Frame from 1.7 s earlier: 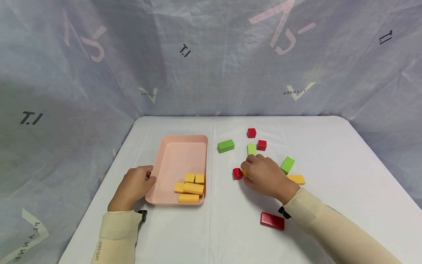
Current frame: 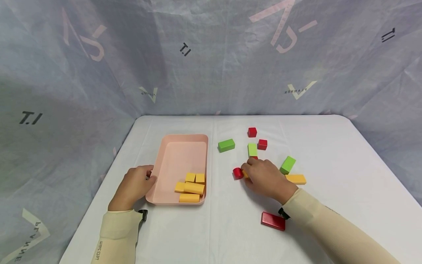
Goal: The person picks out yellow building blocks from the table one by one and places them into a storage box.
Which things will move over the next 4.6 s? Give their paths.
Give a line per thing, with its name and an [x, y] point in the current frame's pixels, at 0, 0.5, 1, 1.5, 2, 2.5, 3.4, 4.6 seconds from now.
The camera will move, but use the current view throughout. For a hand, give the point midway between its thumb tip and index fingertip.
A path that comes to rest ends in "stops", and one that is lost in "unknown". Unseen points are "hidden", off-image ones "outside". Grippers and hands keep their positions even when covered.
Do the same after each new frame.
small yellow cube block: [246, 175] [246, 175] [244, 172] [242, 173] [237, 173] [233, 174] [226, 176] [215, 175]
short red cylinder block: [237, 173] [237, 173] [235, 174] [227, 175] [230, 175] [230, 175] hidden hidden
right hand: [245, 178] [246, 178] [244, 176] [241, 176] [237, 176] [233, 177] [226, 179] [215, 178]

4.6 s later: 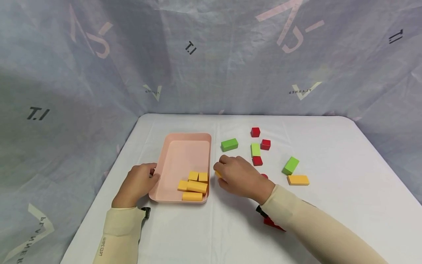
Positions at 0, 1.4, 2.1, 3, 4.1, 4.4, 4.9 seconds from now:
small yellow cube block: [218, 175] [208, 175] [205, 174] [201, 172] [200, 170] [201, 169] [201, 166]
right hand: [219, 177] [208, 177] [206, 175] [201, 173] stops

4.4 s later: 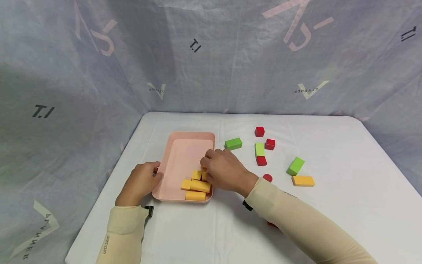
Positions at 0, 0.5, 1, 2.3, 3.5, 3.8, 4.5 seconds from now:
right hand: [205, 172] [207, 171] [209, 170] [219, 171] [227, 172] [229, 174] [235, 176]

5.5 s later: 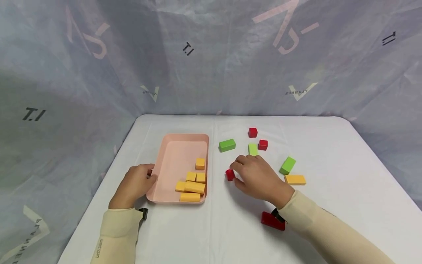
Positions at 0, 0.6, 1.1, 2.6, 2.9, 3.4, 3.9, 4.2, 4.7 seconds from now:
right hand: [234, 176] [238, 177] [244, 178] [259, 183] [262, 183] [266, 183] [273, 182] [277, 182] [281, 185]

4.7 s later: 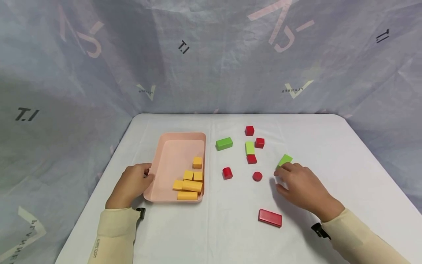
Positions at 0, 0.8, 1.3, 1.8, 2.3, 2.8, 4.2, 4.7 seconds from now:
flat yellow rectangular block: [292, 176] [292, 176] [292, 176] [289, 176] [289, 176] [289, 178] [282, 172] [271, 169]
right hand: [278, 182] [287, 184] [290, 182] [292, 180] [292, 181] [291, 182] [284, 177] [274, 174]

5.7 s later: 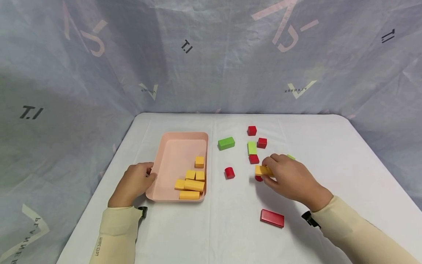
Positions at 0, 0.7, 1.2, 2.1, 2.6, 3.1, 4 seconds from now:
flat yellow rectangular block: [264, 170] [259, 170] [254, 170] [241, 174] [237, 174] [233, 174] [227, 172]
right hand: [267, 175] [260, 174] [256, 174] [243, 177] [239, 177] [234, 176] [228, 174]

